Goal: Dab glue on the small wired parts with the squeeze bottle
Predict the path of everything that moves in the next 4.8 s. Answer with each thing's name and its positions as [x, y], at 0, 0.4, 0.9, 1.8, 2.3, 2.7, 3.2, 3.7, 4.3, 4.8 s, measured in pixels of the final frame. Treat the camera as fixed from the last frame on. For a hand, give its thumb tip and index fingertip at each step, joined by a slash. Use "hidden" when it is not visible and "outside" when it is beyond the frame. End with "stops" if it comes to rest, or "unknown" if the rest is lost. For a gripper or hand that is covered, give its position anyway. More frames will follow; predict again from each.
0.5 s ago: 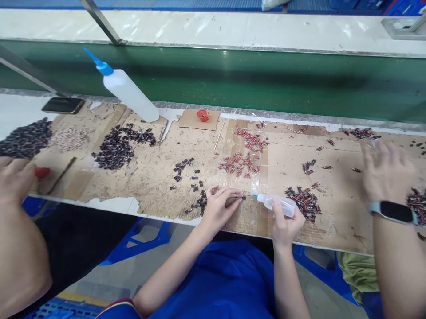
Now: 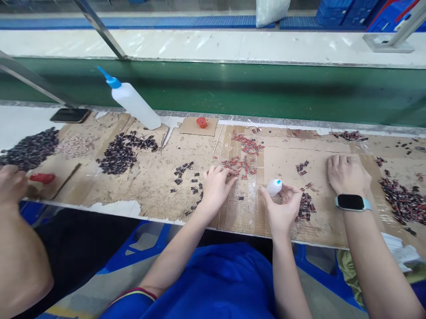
small glue squeeze bottle with blue tip: [274, 187] [273, 190] [273, 190] [273, 190] [273, 190] [273, 190] [273, 190] [269, 198] [286, 206] [268, 204]
small black plastic part: [241, 198] [241, 198] [241, 198] [245, 203] [247, 203] [250, 203] hidden hidden hidden hidden
small red wired part: [236, 175] [236, 182] [249, 198] [248, 203] [249, 203] [252, 203] hidden hidden hidden hidden
left hand: [234, 176]/[233, 177] [233, 181]/[237, 184] [237, 198]/[243, 194] [244, 203]/[248, 204] [245, 204]/[248, 203] [250, 206]/[251, 205] [207, 183]/[206, 179] [213, 185]/[219, 185] [235, 198]/[241, 197] [236, 198]/[239, 194]
right hand: [263, 188]/[283, 186] [250, 208]/[254, 204] [253, 201]/[250, 200] [248, 206]/[246, 203] [250, 207]/[245, 204] [255, 207]/[250, 204] [284, 202]/[298, 195] [259, 202]/[271, 194] [284, 203]/[278, 202] [260, 199]/[262, 207]

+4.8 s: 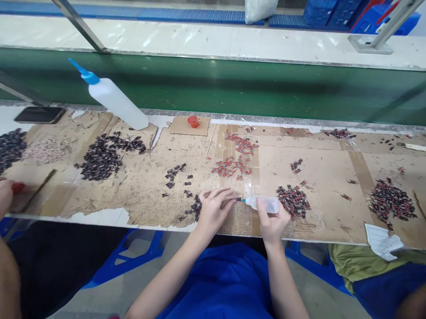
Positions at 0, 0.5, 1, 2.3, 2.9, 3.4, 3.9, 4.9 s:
small glue squeeze bottle with blue tip: [265, 204] [266, 204] [272, 203] [259, 192] [259, 192] [259, 192] [259, 192] [268, 192]
small black plastic part: [238, 199] [239, 199] [239, 198] [238, 197] [239, 208] [242, 210] [250, 212] hidden
small red wired part: hidden hidden hidden [251, 199] [242, 207] [244, 208] [251, 212] hidden
left hand: [232, 200]/[235, 195] [233, 200]/[236, 198] [232, 199]/[237, 196] [236, 198]/[239, 197] [236, 205]/[240, 208] [238, 212]/[242, 211] [246, 216]/[247, 214] [204, 198]/[209, 199]
right hand: [257, 200]/[259, 207] [260, 199]/[260, 204] [268, 197]/[267, 199] [252, 206]/[250, 200] [241, 210]/[240, 209] [244, 213]/[242, 210] [250, 218]/[249, 213] [258, 196]/[270, 193]

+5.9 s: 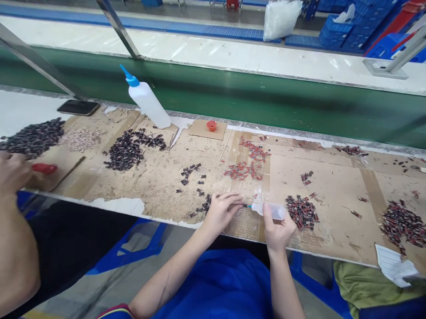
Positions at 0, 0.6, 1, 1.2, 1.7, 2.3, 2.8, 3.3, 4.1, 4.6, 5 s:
small glue squeeze bottle with blue tip: [270, 210] [272, 210] [273, 210] [285, 202] [279, 204] [282, 210] stops
small black plastic part: [244, 205] [244, 206] [245, 205] [244, 204] [247, 207] [251, 210] [243, 205] [239, 204] [240, 208] [241, 210] [243, 210]
small red wired part: hidden hidden hidden hidden hidden [253, 210] [248, 208] [242, 223] [246, 208] stops
left hand: [240, 205]/[245, 203] [240, 205]/[244, 205] [240, 206]/[244, 205] [243, 208]/[246, 203] [254, 197]/[258, 200] [251, 210]/[251, 212] [239, 207]/[243, 204] [236, 203]/[240, 204] [238, 210]/[242, 210] [240, 210]/[244, 211] [241, 214]/[246, 212]
right hand: [264, 204]/[264, 210] [267, 204]/[265, 208] [269, 204]/[268, 209] [278, 202]/[289, 201] [267, 200]/[288, 199] [254, 211]/[252, 211] [252, 213]/[247, 209] [242, 224]/[239, 228] [249, 209]/[243, 211] stops

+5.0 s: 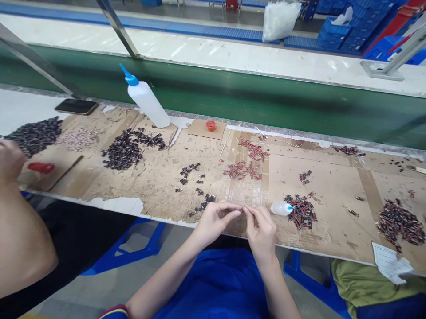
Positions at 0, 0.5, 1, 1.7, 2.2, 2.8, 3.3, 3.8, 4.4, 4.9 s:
small glue squeeze bottle with blue tip: [282, 208] [282, 208] [282, 208] [279, 208] [286, 213] [271, 211] [268, 208] [269, 210] [281, 200] [277, 193]
small black plastic part: [242, 209] [243, 209] [258, 221] hidden hidden hidden hidden hidden hidden hidden
small red wired part: [244, 208] [245, 208] [260, 221] hidden hidden hidden hidden hidden hidden hidden
left hand: [240, 213]/[245, 211] [241, 211]/[243, 210] [257, 223]/[261, 225] [190, 190]/[205, 189] [243, 207]/[244, 207] [238, 206]/[242, 205] [238, 206]/[241, 205] [238, 205]/[242, 205] [238, 205]/[242, 204] [234, 175]/[235, 179]
right hand: [247, 209]/[241, 208] [248, 210]/[241, 209] [263, 226]/[256, 226] [269, 209]/[279, 201] [286, 213]/[282, 208] [265, 205]/[264, 211] [263, 203]/[261, 211] [265, 204]/[262, 211] [274, 201]/[285, 199] [273, 202]/[299, 200]

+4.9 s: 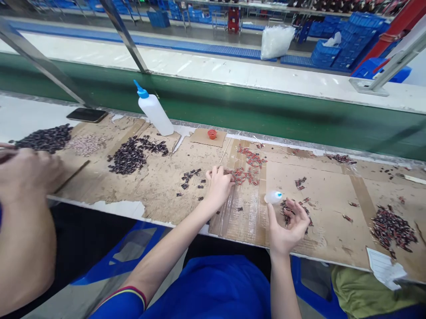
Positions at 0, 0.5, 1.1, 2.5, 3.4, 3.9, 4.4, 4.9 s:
small glue squeeze bottle with blue tip: [273, 197] [273, 197] [273, 197] [273, 197] [272, 196] [270, 209] [260, 207] [260, 207]
small black plastic part: [240, 209] [241, 208] [242, 208] [248, 213] hidden hidden hidden hidden
small red wired part: hidden [245, 205] [247, 208] [251, 213] hidden hidden hidden hidden
left hand: [233, 181]/[234, 184] [240, 203]/[243, 208] [237, 206]/[242, 208] [244, 217]/[248, 215] [195, 198]/[200, 199] [231, 207]/[236, 209] [233, 208]/[236, 202] [233, 208]/[235, 203]
right hand: [269, 206]/[293, 203] [247, 209]/[244, 206] [248, 211]/[246, 209] [249, 218]/[247, 218] [268, 202]/[284, 194] [265, 209]/[270, 206] [254, 203]/[255, 209] [255, 201]/[257, 209]

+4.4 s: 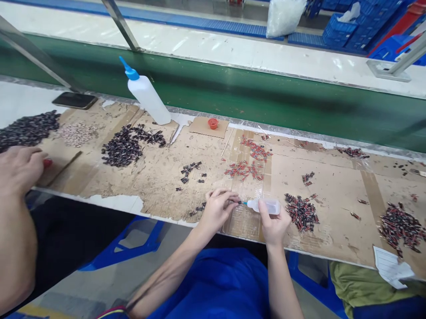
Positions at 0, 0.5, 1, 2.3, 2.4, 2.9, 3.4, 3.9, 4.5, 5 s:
small glue squeeze bottle with blue tip: [266, 206] [266, 205] [264, 205] [276, 198] [276, 198] [276, 198] [276, 198] [276, 198] [277, 197] [279, 207]
small black plastic part: [240, 202] [239, 202] [240, 203] [240, 205] [239, 205] [242, 203] [245, 206] [260, 213] hidden hidden
small red wired part: hidden hidden hidden [245, 200] [248, 201] [246, 204] [248, 205] [262, 212] hidden hidden
left hand: [235, 204]/[239, 198] [236, 204]/[238, 199] [235, 204]/[239, 201] [240, 200]/[242, 202] [238, 203]/[241, 200] [237, 203]/[242, 203] [242, 206]/[247, 207] [257, 216]/[259, 215] [216, 205]/[221, 209] [242, 206]/[246, 206]
right hand: [259, 201]/[260, 207] [260, 199]/[261, 207] [259, 199]/[259, 207] [246, 203]/[244, 200] [249, 203]/[246, 200] [248, 206]/[245, 203] [248, 208]/[245, 205] [260, 217]/[257, 206] [269, 202]/[279, 190] [279, 207]/[276, 198]

